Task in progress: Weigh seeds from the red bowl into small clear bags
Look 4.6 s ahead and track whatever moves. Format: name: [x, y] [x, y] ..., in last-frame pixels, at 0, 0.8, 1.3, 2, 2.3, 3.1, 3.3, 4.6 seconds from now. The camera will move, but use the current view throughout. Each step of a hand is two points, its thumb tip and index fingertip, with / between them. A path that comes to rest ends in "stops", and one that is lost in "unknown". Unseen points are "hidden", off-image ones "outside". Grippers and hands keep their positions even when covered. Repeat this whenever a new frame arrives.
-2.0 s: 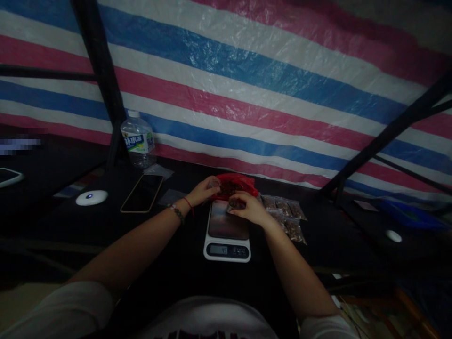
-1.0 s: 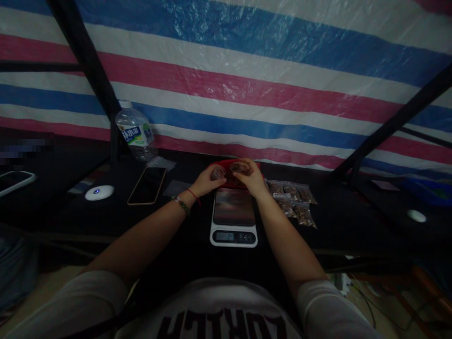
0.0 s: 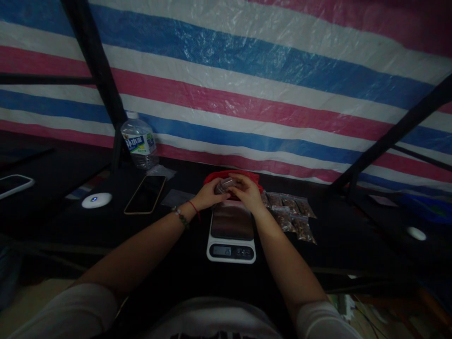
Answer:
small clear plastic cup: [229, 184] [232, 211] hidden hidden hidden hidden hidden [229, 213]
small clear zip bag: [220, 188] [206, 191] [236, 206] [238, 218] [237, 215] [236, 221] [237, 225] [270, 216]
left hand: [230, 196]/[228, 186] [201, 168]/[224, 177] [234, 213]/[243, 206] [235, 206]/[234, 205] [231, 202]/[229, 202] [237, 212]/[235, 213] [239, 216]/[238, 216] [216, 190]/[216, 190]
right hand: [229, 188]/[230, 176] [234, 216]/[230, 191] [247, 198]/[247, 200] [247, 207]/[250, 210] [248, 208]/[248, 211] [242, 213]/[240, 214] [241, 216]/[240, 218] [274, 207]/[269, 203]

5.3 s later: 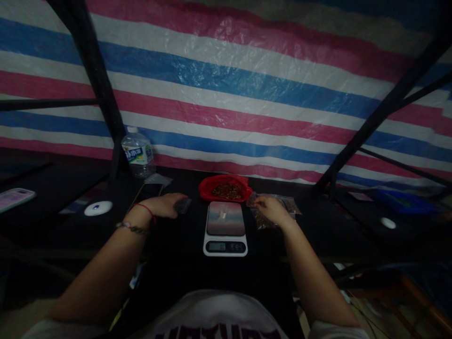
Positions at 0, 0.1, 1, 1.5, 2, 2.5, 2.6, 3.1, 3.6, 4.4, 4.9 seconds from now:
small clear zip bag: [182, 204] [183, 204] [191, 183] [223, 172] [229, 178] [223, 175] [224, 175] [228, 175] [223, 174] [224, 172] [221, 180]
left hand: [177, 214]/[189, 199] [176, 216]/[189, 198] [202, 188]/[203, 182] [223, 182]/[223, 179] [227, 195]/[226, 191] [219, 184]/[220, 186] [219, 185]/[219, 187] [224, 188]/[224, 190] [225, 191]/[223, 194] [225, 191]/[228, 190] [221, 192]/[227, 177]
right hand: [257, 205]/[253, 206] [257, 204]/[253, 205] [240, 191]/[236, 191] [227, 185]/[227, 188] [222, 190]/[228, 195] [244, 175]/[241, 188] [247, 174]/[245, 187] [243, 175]/[241, 186] [226, 186]/[229, 185] [229, 188]/[223, 185] [226, 188]/[224, 184]

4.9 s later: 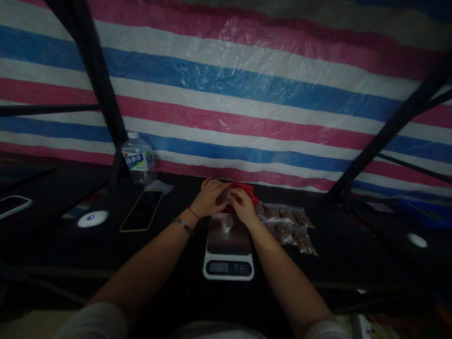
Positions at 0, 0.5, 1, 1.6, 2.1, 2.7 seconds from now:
left hand: [225, 203]/[231, 186] [226, 194]/[228, 191] [228, 194]/[226, 193] [227, 195]/[226, 195] [227, 196]/[227, 197] [225, 193]/[226, 189]

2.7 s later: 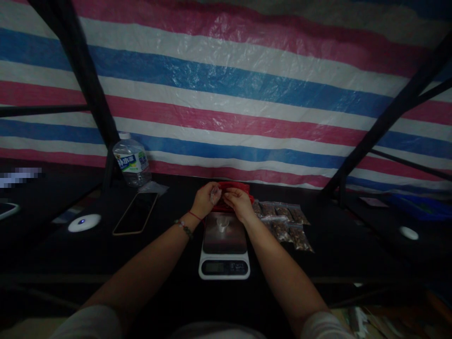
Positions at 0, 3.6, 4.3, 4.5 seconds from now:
left hand: [220, 192]/[221, 189] [215, 194]/[222, 184] [220, 203]/[218, 198] [216, 194]/[215, 189]
right hand: [226, 196]/[228, 191] [230, 199]/[223, 199] [230, 199]/[224, 199] [233, 210]/[222, 203]

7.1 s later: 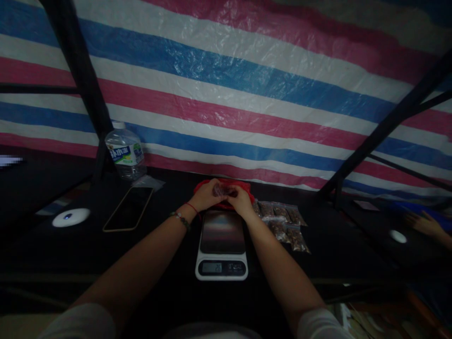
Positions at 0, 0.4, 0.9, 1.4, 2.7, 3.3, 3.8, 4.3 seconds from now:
small clear plastic cup: [230, 191] [230, 197] [216, 196] [218, 195] [228, 199] [230, 199] [226, 197] [220, 197]
small clear zip bag: [219, 190] [211, 179] [202, 186] [201, 187] [209, 193] [209, 194] [212, 198] [211, 198]
left hand: [226, 198]/[222, 188] [220, 184]/[211, 180] [211, 189]/[204, 185] [210, 189]/[203, 187] [215, 198]/[212, 190] [216, 199]/[212, 192] [217, 204]/[213, 197] [218, 204]/[214, 197]
right hand: [226, 197]/[226, 189] [229, 199]/[220, 193] [214, 204]/[205, 199] [219, 199]/[215, 201] [227, 204]/[226, 200] [230, 204]/[228, 205] [225, 194]/[222, 191] [220, 200]/[214, 195]

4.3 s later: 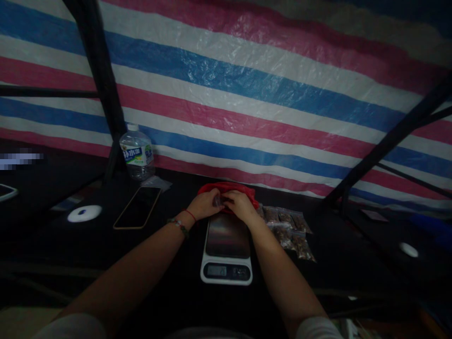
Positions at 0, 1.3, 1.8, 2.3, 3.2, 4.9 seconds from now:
small clear plastic cup: [225, 200] [233, 201] [235, 202] [234, 200] [232, 198] hidden
right hand: [225, 203]/[219, 198] [234, 200]/[228, 197] [235, 200]/[229, 198] unknown

